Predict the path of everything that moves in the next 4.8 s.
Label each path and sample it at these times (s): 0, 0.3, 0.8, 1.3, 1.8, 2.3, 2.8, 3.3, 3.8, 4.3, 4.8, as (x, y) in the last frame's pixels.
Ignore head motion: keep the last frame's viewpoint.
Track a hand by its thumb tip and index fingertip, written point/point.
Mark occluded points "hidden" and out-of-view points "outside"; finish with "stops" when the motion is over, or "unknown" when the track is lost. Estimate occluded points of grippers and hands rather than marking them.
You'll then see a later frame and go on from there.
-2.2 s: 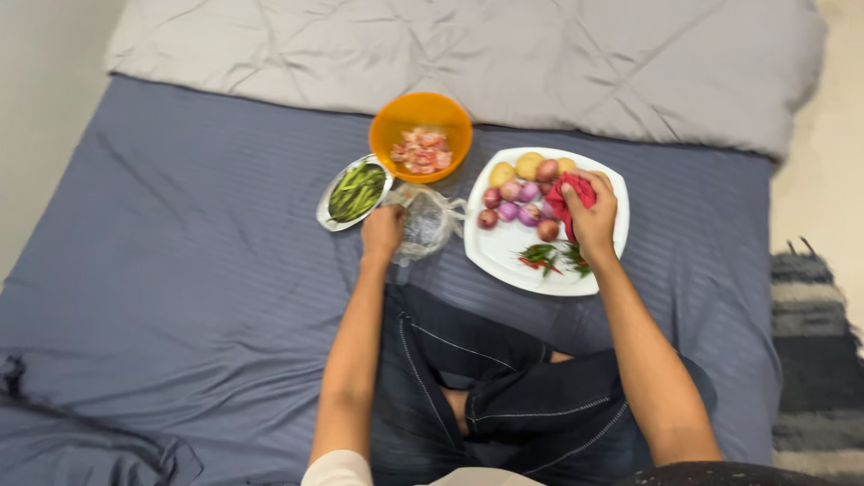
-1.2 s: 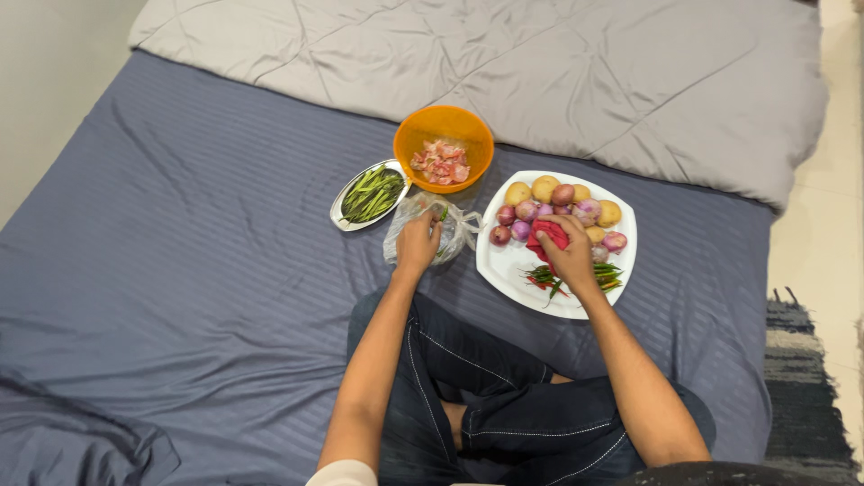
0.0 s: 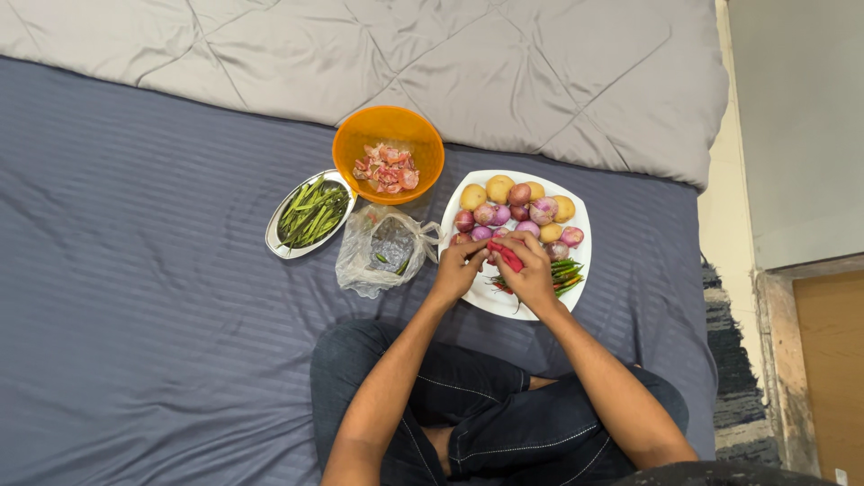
red cloth: (505, 255) (505, 253) (510, 248) (514, 252) (553, 222) (570, 216) (543, 229) (528, 233) (482, 261) (536, 220) (531, 222)
green chili: (486, 247) (486, 246) (491, 245) (494, 243) (493, 264) hidden hidden hidden hidden hidden hidden
small chili: hidden hidden hidden hidden hidden hidden hidden (410, 232) (457, 248) (482, 275) hidden
left hand: (489, 252)/(494, 238) (486, 248)/(497, 239) (484, 246)/(496, 238) (486, 248)/(498, 240) (494, 262)/(497, 253) (456, 256)/(458, 250) (385, 245)/(386, 247) (416, 232)/(414, 229) (459, 249)/(459, 242) (487, 271)/(484, 266) (375, 235)/(375, 228)
right hand: (497, 252)/(498, 236) (497, 252)/(497, 235) (501, 249)/(501, 233) (502, 253)/(502, 238) (543, 219)/(548, 205) (560, 210)/(566, 198) (533, 225)/(535, 211) (518, 229)/(522, 216) (472, 262)/(471, 245) (525, 216)/(530, 203) (522, 220)/(526, 207)

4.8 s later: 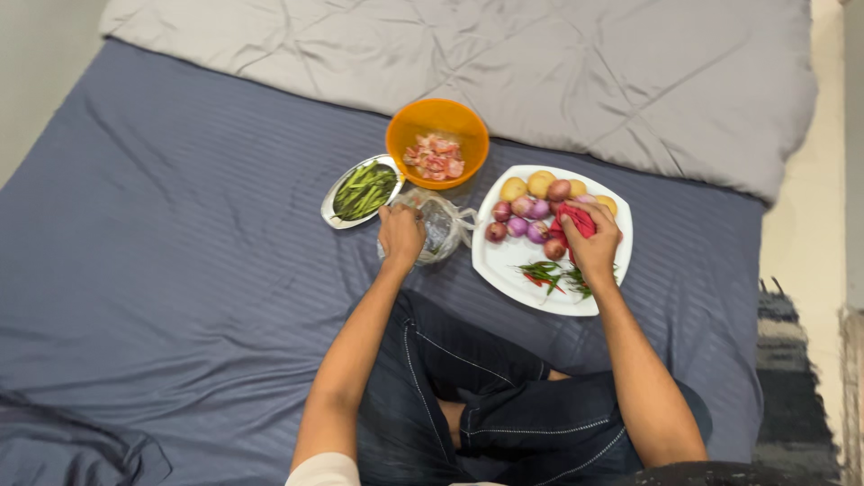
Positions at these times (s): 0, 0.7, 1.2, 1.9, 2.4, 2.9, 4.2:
red cloth: (572, 220) (563, 227) (527, 240) (505, 253) (514, 242) (584, 211) (569, 232)
red chili: hidden hidden (483, 228) (493, 244) (496, 239) (516, 257) hidden
left hand: (422, 221)/(424, 215) (424, 222)/(419, 220) (475, 240)/(482, 231) (490, 249)/(492, 240) (487, 248)/(499, 237) (507, 260)/(511, 255) (408, 233)/(412, 230)
right hand: (564, 217)/(570, 204) (553, 224)/(558, 209) (517, 240)/(519, 224) (494, 251)/(496, 234) (502, 242)/(503, 226) (573, 206)/(580, 193) (557, 225)/(562, 212)

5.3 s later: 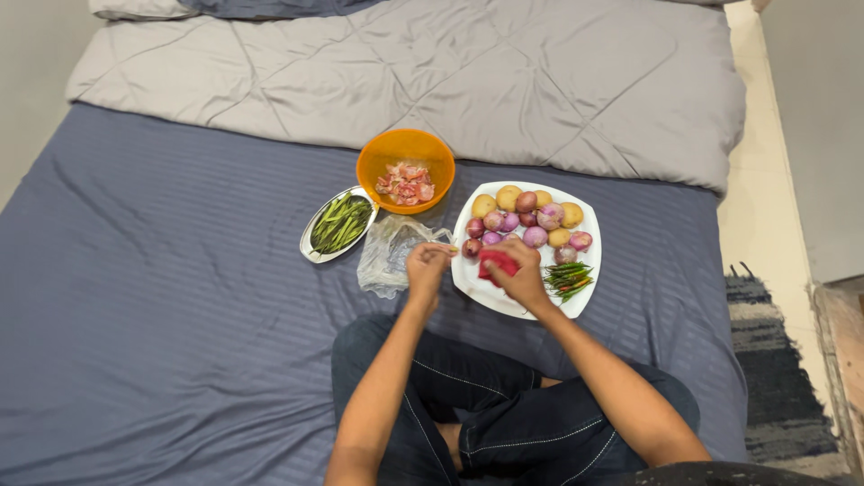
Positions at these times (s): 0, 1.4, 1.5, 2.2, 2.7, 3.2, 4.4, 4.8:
red cloth: (497, 263) (554, 223) (554, 223) (539, 242) (536, 242) (535, 241) (494, 263) (494, 264)
small orange-red chili: (455, 251) (512, 287) hidden hidden hidden hidden hidden hidden
left hand: (444, 252)/(443, 249) (511, 279)/(511, 276) (509, 281)/(508, 272) (396, 244)/(391, 241) (404, 250)/(399, 241) (410, 257)/(406, 252) (473, 262)/(480, 251) (477, 263)/(479, 253)
right hand: (488, 263)/(487, 249) (544, 217)/(549, 205) (547, 218)/(552, 206) (531, 236)/(531, 226) (527, 237)/(528, 223) (527, 238)/(527, 225) (487, 264)/(488, 249) (486, 264)/(486, 248)

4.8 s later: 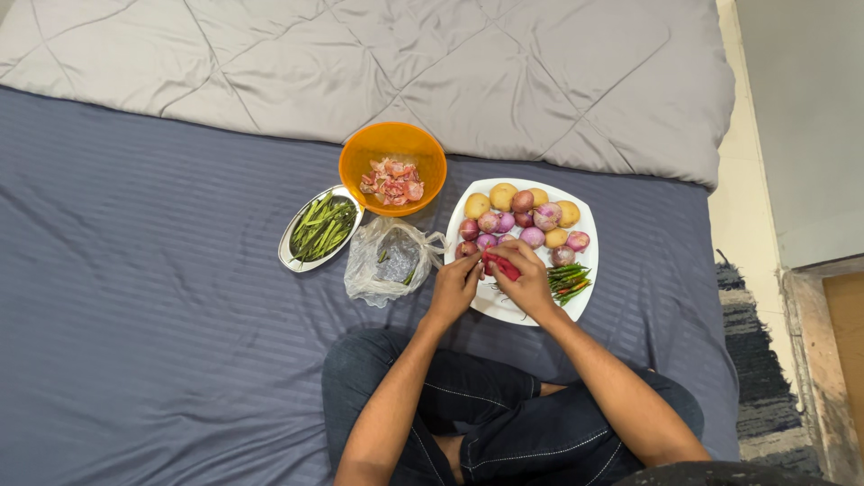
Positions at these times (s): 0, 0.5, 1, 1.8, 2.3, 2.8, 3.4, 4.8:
red cloth: (501, 265) (510, 257) (507, 265) (533, 235) (564, 221) (548, 230) (527, 237) (515, 248)
left hand: (481, 263)/(483, 252) (483, 265)/(488, 254) (485, 265)/(487, 255) (481, 263)/(490, 257) (474, 267)/(473, 259) (382, 250)/(383, 248) (391, 247)/(388, 247) (439, 252)/(440, 245)
right hand: (492, 265)/(492, 248) (498, 258)/(497, 241) (496, 265)/(494, 249) (522, 234)/(524, 221) (557, 218)/(562, 206) (542, 225)/(543, 212) (521, 234)/(521, 220) (507, 246)/(508, 232)

